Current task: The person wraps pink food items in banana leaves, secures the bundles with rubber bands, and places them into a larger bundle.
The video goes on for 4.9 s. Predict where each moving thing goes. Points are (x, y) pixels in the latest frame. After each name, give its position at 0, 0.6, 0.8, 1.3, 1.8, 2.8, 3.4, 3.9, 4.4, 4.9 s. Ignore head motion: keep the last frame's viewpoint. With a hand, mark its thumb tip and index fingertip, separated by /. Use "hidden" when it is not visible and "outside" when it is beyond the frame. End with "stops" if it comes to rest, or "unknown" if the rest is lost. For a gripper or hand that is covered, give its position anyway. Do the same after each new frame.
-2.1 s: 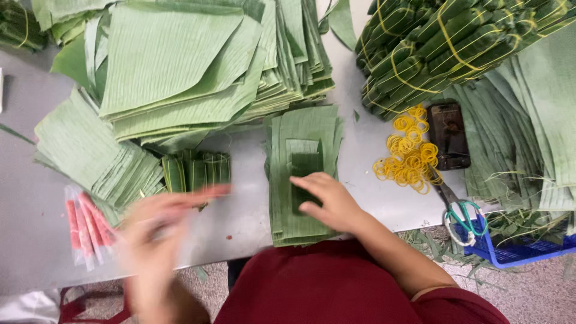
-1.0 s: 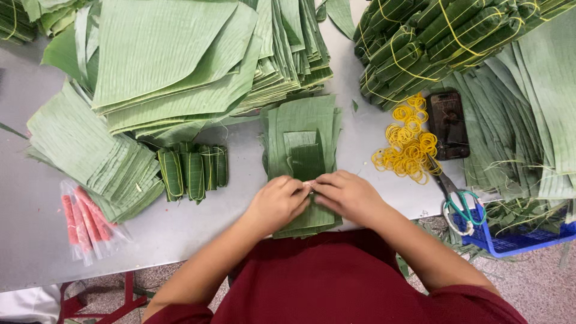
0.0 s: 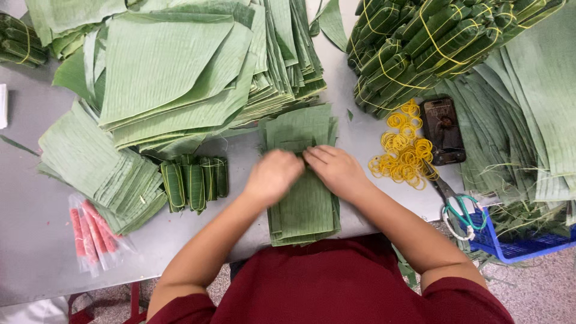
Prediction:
banana leaf wrapper roll: (301, 157) (306, 208) (306, 196) (303, 190) (302, 170) (296, 133) (298, 171) (310, 183) (321, 199) (322, 201)
left hand: (301, 178)/(298, 172) (299, 229)/(301, 219) (307, 202)/(303, 189) (298, 197)/(295, 187) (299, 175)/(294, 169) (290, 142)/(288, 125) (306, 182)/(297, 160) (308, 218)/(304, 157) (300, 196)/(324, 187) (315, 230)/(316, 179)
right hand: (315, 168)/(306, 152) (315, 219)/(309, 202) (314, 204)/(314, 192) (310, 200)/(309, 187) (309, 180)/(306, 165) (303, 142)/(301, 124) (312, 203)/(304, 173) (316, 210)/(309, 174) (309, 200)/(304, 188) (326, 179)/(320, 186)

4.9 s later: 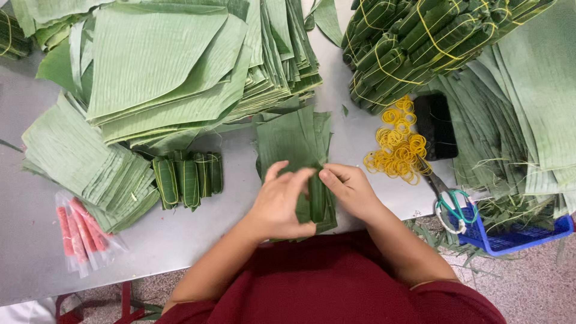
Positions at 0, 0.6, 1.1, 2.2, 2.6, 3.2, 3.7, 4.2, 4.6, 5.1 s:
banana leaf wrapper roll: (317, 195) (317, 200) (304, 191) (284, 166) (293, 186) (298, 202) (160, 190) stops
yellow rubber band: hidden hidden (405, 138) (289, 185) (296, 168) (299, 196) hidden hidden hidden hidden
large banana leaf sheet: (151, 58) (151, 58) (151, 58) (151, 58) (151, 58) (151, 58) (151, 58) (162, 72) (273, 116) (298, 113)
left hand: (309, 224)/(311, 173) (322, 215)/(311, 169) (305, 220)/(303, 165) (273, 180)/(292, 152) (312, 198)/(276, 165) (294, 231)/(297, 168) (187, 217)/(158, 171) (197, 200)/(170, 169) (235, 154)/(244, 142) (251, 157)/(256, 142)
right hand: (321, 173)/(315, 180) (319, 177)/(312, 169) (404, 136)/(406, 132) (296, 206)/(300, 198) (312, 172)/(307, 143) (313, 186)/(300, 177) (230, 120)/(227, 115) (231, 93)/(226, 84) (365, 121)/(349, 101) (350, 141)/(350, 123)

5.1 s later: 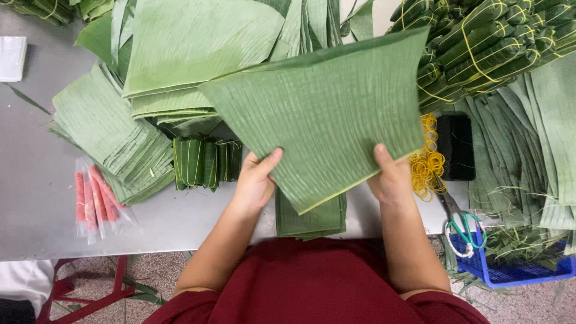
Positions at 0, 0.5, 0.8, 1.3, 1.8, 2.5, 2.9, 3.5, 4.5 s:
large banana leaf sheet: (328, 112) (459, 92) (366, 118) (353, 154) hidden hidden hidden hidden hidden
torn banana leaf piece: hidden (134, 147) (239, 111) (198, 105) (297, 158) (271, 141) (241, 121) (159, 202) (291, 152)
left hand: (274, 149)/(280, 136) (179, 137)/(191, 134) (245, 135)/(250, 125) (250, 140)/(231, 129) (283, 164)/(276, 154) (270, 177)/(269, 159) (241, 148)/(246, 133) (225, 182)/(242, 175) (278, 154)/(290, 150)
right hand: (374, 147)/(376, 130) (428, 144)/(442, 125) (366, 161)/(376, 145) (381, 180)/(373, 171) outside (294, 209)/(292, 223) (388, 274)/(391, 261) (357, 161)/(352, 164) (350, 201)/(345, 193)

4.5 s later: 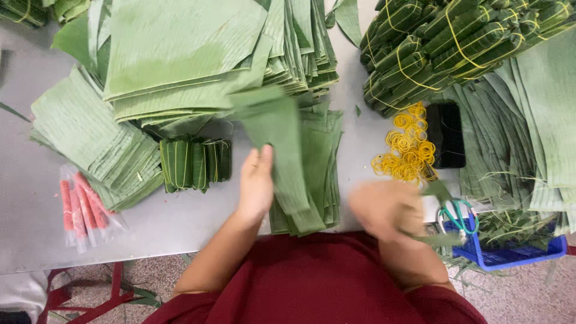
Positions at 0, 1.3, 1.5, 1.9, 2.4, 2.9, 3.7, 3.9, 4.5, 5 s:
pink meat stick in plastic: (67, 205) (67, 205) (67, 200) (67, 195) (242, 184) (303, 187) hidden hidden (286, 168) hidden
banana leaf wrapper roll: hidden (302, 203) (309, 162) (303, 170) (303, 170) (303, 170) (302, 177) (304, 183) (301, 170) (311, 180)
left hand: (267, 151)/(279, 147) (290, 205)/(289, 195) (106, 186)/(105, 181) (76, 200)/(63, 202) (229, 201)/(229, 193) (282, 186)/(276, 192) (299, 181)/(296, 172) (299, 191)/(298, 181) (296, 235)/(300, 214) (304, 179)/(301, 175)
right hand: (340, 193)/(334, 186) (309, 196)/(302, 184) (312, 189)/(301, 177) (297, 205)/(287, 187) (301, 199)/(292, 184) (319, 189)/(325, 196) (306, 187)/(305, 176) (309, 193)/(307, 179) (307, 183)/(304, 169) (312, 191)/(314, 178)

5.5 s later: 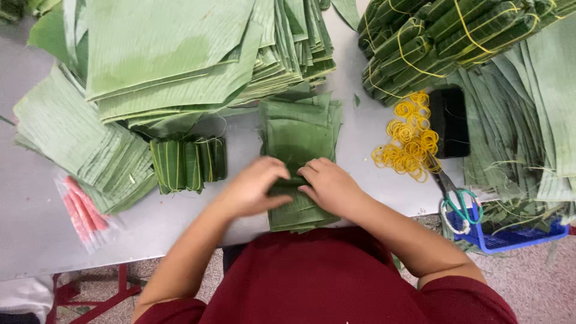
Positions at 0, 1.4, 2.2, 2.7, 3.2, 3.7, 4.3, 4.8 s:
banana leaf wrapper roll: (293, 180) (296, 138) (314, 179) (318, 188) (323, 196) (337, 197) (326, 191) (325, 181)
left hand: (286, 191)/(284, 173) (301, 149)/(295, 125) (313, 198)/(313, 150) (316, 203)/(319, 161) (320, 197)/(334, 178) (324, 218)/(340, 173) (330, 216)/(320, 160) (327, 212)/(320, 153)
right hand: (301, 190)/(300, 172) (312, 152)/(308, 126) (319, 208)/(318, 166) (316, 213)/(308, 185) (313, 208)/(313, 187) (343, 180)/(336, 175) (428, 127)/(443, 118) (373, 152)/(373, 148)

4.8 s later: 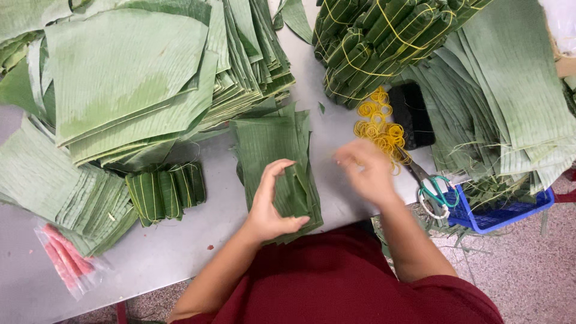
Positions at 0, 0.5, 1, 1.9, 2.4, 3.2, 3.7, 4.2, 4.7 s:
banana leaf wrapper roll: (296, 190) (286, 189) (282, 183) (231, 173) (275, 201) (138, 193) hidden hidden hidden
yellow rubber band: hidden hidden (300, 180) (253, 203) (276, 201) hidden hidden hidden hidden
bunch of leaf-wrapped parcels: (167, 192) (167, 192) (167, 192) (167, 192) (167, 192) (167, 192) (188, 183) (205, 174) (257, 167)
left hand: (305, 219)/(290, 164) (290, 217)/(284, 166) (284, 209)/(281, 159) (232, 184)/(250, 163) (295, 217)/(253, 178) (180, 218)/(138, 171) (185, 173)/(149, 166) (207, 184)/(172, 150) (284, 202)/(216, 144)
right hand: (342, 155)/(342, 151) (394, 118)/(397, 118) (301, 180)/(302, 177) (295, 236)/(289, 227) (293, 212)/(278, 192) (226, 176)/(219, 165) (185, 174)/(196, 153) (219, 196)/(223, 129) (280, 209)/(279, 124)

